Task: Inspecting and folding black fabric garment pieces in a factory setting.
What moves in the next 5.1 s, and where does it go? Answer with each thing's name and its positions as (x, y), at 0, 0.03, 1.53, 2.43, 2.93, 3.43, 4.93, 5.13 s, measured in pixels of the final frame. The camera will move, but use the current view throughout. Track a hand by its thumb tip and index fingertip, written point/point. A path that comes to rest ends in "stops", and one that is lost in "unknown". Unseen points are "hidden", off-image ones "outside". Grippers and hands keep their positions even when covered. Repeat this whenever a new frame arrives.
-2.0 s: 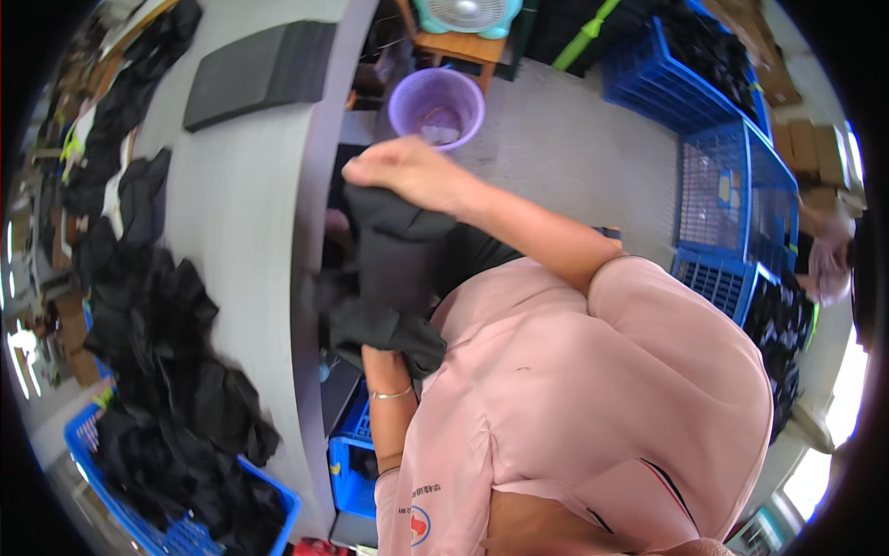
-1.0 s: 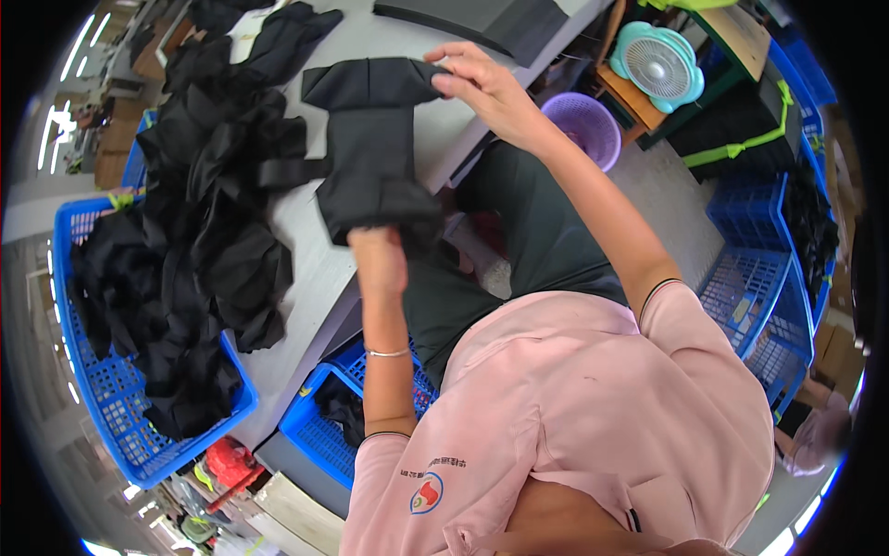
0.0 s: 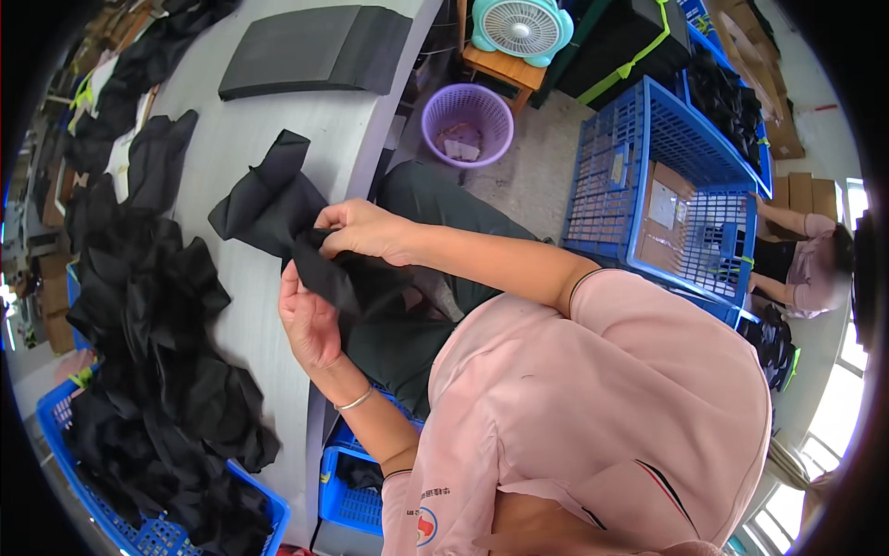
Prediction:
black fabric cover with strap loop: (285, 222) (287, 222) (267, 224) (249, 213) (243, 221) (243, 221) (304, 204) (308, 204)
dark gray foam panel: (317, 47) (317, 47) (317, 47) (317, 47) (291, 41) (409, 234) hidden hidden
left hand: (294, 296)/(289, 257) (300, 285)/(290, 253) (277, 275)/(268, 283) (246, 233)/(236, 231) (324, 267)/(307, 238) (402, 259)/(428, 201) (377, 310)/(331, 285) (381, 305)/(303, 308)
right hand: (323, 257)/(315, 245) (323, 255)/(316, 243) (317, 221)/(324, 199) (295, 108)/(296, 87) (314, 72)/(327, 65) (480, 273)/(477, 271) (353, 223)/(340, 201) (345, 200)/(327, 186)

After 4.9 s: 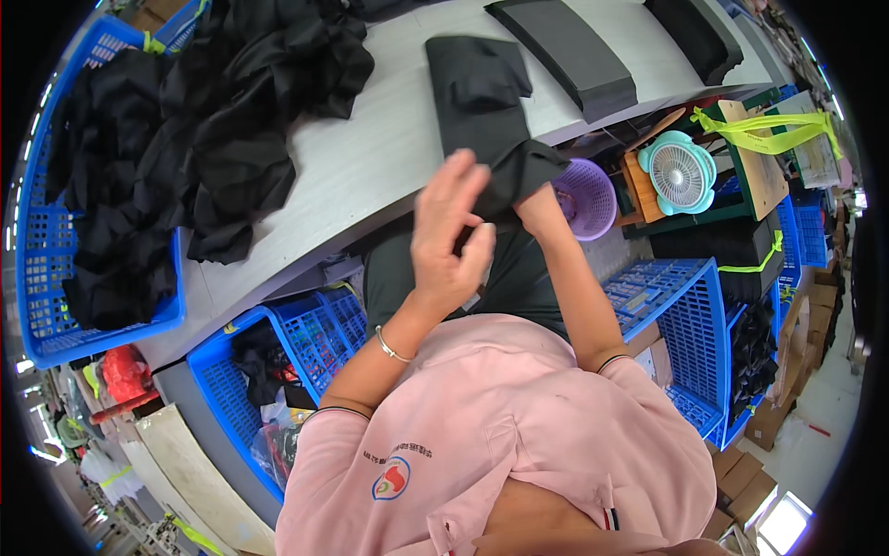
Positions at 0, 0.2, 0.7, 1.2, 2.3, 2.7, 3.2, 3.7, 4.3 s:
black fabric cover with strap loop: (486, 122) (500, 125) (505, 129) (490, 128) (522, 79) (491, 94) (479, 97) (468, 97) (454, 107)
left hand: (478, 229)/(484, 178) (474, 231)/(442, 170) (481, 210)/(480, 160) (486, 218)/(472, 165) (497, 175)/(503, 174) (491, 170)/(498, 176) (455, 158)/(450, 144) (457, 179)/(451, 160) (495, 182)/(506, 178)
right hand: (492, 169)/(495, 148) (517, 149)/(506, 131) (526, 156)/(503, 141) (515, 159)/(492, 146) (507, 147)/(509, 143) (485, 130)/(494, 128) (485, 155)/(487, 148) (461, 177)/(469, 175) (453, 201)/(442, 183)

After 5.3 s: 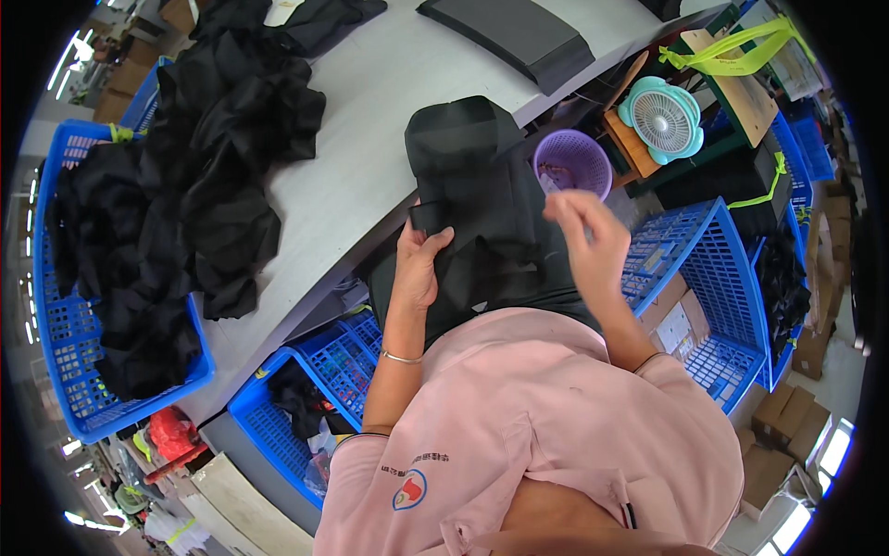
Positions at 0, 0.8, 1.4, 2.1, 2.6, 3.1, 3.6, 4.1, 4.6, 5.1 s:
black fabric cover with strap loop: (472, 195) (432, 236) (690, 283) (651, 260) stops
large blue crate lined with cardboard: (694, 292) (694, 292) (694, 292) (692, 311) (682, 319) (688, 302) (676, 305) (680, 321) stops
wooden stool: hidden hidden (613, 381) (613, 381) (613, 381) (613, 381) (613, 381) (613, 381) (582, 406) (586, 400)
left hand: (454, 234)/(441, 194) (414, 242)/(448, 225) (475, 251)/(481, 242) (366, 256)/(365, 246) (370, 242)/(372, 235) (375, 238)/(376, 232) (373, 246)/(374, 237) (346, 255)/(348, 243) (340, 243)/(343, 235) (344, 248)/(346, 240)
right hand: (549, 216)/(549, 212) (500, 234)/(496, 223) (721, 293)/(724, 284) (633, 289)/(653, 286) (636, 284)/(651, 282) (621, 247)/(641, 246) (614, 263)/(626, 257) (606, 389)/(607, 394) (576, 398)/(582, 397) (585, 402)/(576, 408)

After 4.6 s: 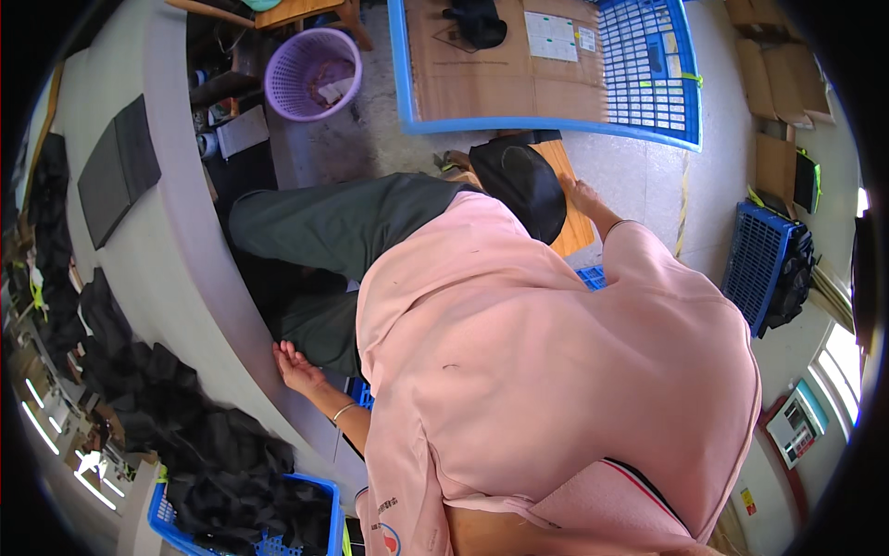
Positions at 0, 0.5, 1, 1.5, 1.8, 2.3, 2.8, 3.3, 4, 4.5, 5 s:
large blue crate lined with cardboard: (545, 58) (545, 58) (545, 58) (545, 58) (469, 44) (446, 58) stops
wooden stool: (565, 199) (563, 190) (573, 178) (573, 157) hidden hidden hidden hidden hidden hidden hidden
second black fabric cover with strap loop: hidden hidden hidden (169, 378) (169, 378) (169, 378) (191, 363) (184, 322) (217, 299) (213, 333) (228, 346)
left hand: (275, 352)/(273, 342) (280, 352)/(277, 342) (280, 350)/(278, 340) (288, 340)/(285, 332) (294, 335)/(290, 327) (298, 328)/(295, 316) (260, 346)/(252, 338) (199, 333)/(190, 330) (289, 328)/(276, 321) (183, 363)/(182, 348) (198, 360)/(199, 353)
right hand: (564, 184)/(569, 175) (570, 184)/(573, 192) (582, 198)/(583, 211) (588, 157)/(592, 157) (359, 100)/(362, 94) (167, 354)/(163, 346) (178, 337)/(182, 335) (234, 306)/(236, 306) (189, 333)/(181, 329) (257, 365)/(245, 355) (243, 325)/(199, 297)

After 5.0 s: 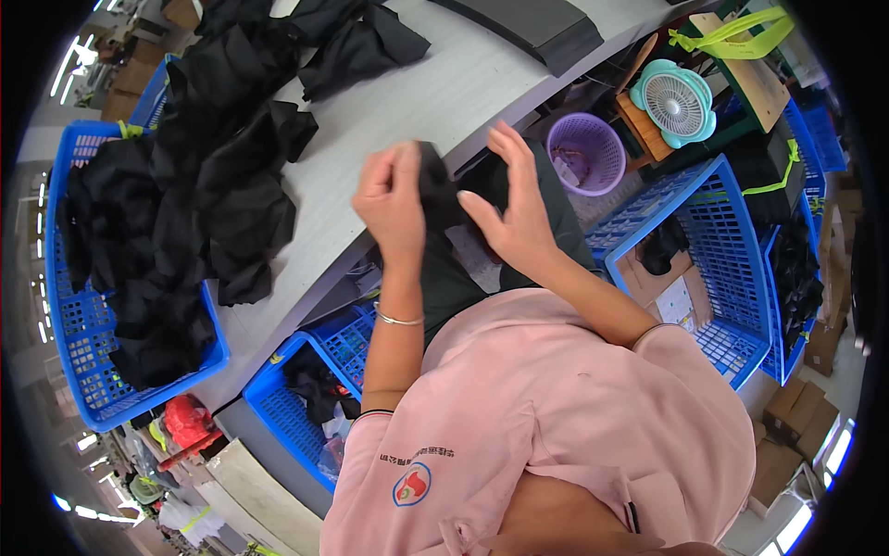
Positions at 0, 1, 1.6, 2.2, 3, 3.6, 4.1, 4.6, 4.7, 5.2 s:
second black fabric cover with strap loop: (433, 188) (484, 250) (378, 259) (394, 260) (359, 225) (371, 162) (384, 151) (378, 140) (378, 125) (384, 113)
left hand: (407, 152)/(410, 150) (467, 259)/(466, 249) (410, 236)/(422, 219) (435, 243)/(433, 221) (367, 221)/(378, 196) (327, 201)/(330, 190) (346, 162)/(372, 139) (374, 164)/(358, 152) (364, 161)/(343, 155) (373, 168)/(330, 152)
right hand: (472, 201)/(494, 147) (421, 252)/(407, 246) (473, 224)/(473, 226) (446, 183)/(434, 192) (446, 174)/(446, 177) (450, 143)/(443, 133) (440, 125)/(424, 124) (428, 123)/(429, 116) (441, 98)/(451, 93) (454, 111)/(461, 98)

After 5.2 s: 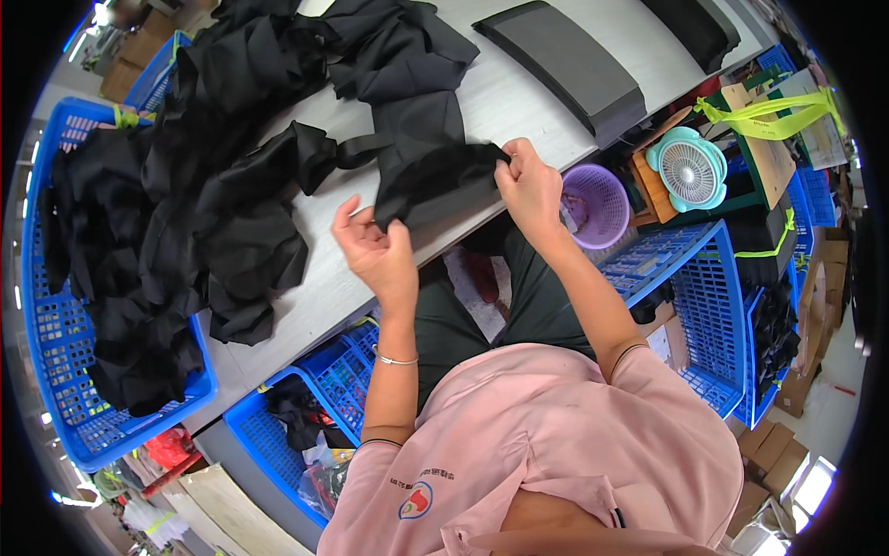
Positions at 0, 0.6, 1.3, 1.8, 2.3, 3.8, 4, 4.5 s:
second black fabric cover with strap loop: (428, 164) (411, 170) (411, 170) (411, 170) (425, 147) (497, 222) (491, 229) (484, 234)
second dark gray foam panel: (564, 67) (560, 57) (478, 271) (486, 277) (489, 273) hidden hidden hidden
left hand: (401, 220)/(356, 194) (419, 258)/(374, 233) (475, 316)/(508, 232) (458, 273)/(459, 244) (393, 212)/(390, 183) (486, 283)/(479, 245) (488, 295)/(492, 252) (502, 297)/(496, 258)
right hand: (493, 167)/(502, 154) (566, 79)/(574, 76) (541, 328)/(539, 327) (531, 315)/(524, 285) (522, 294)/(515, 258) (522, 225)/(499, 210) (524, 234)/(498, 217) (524, 236)/(494, 227)

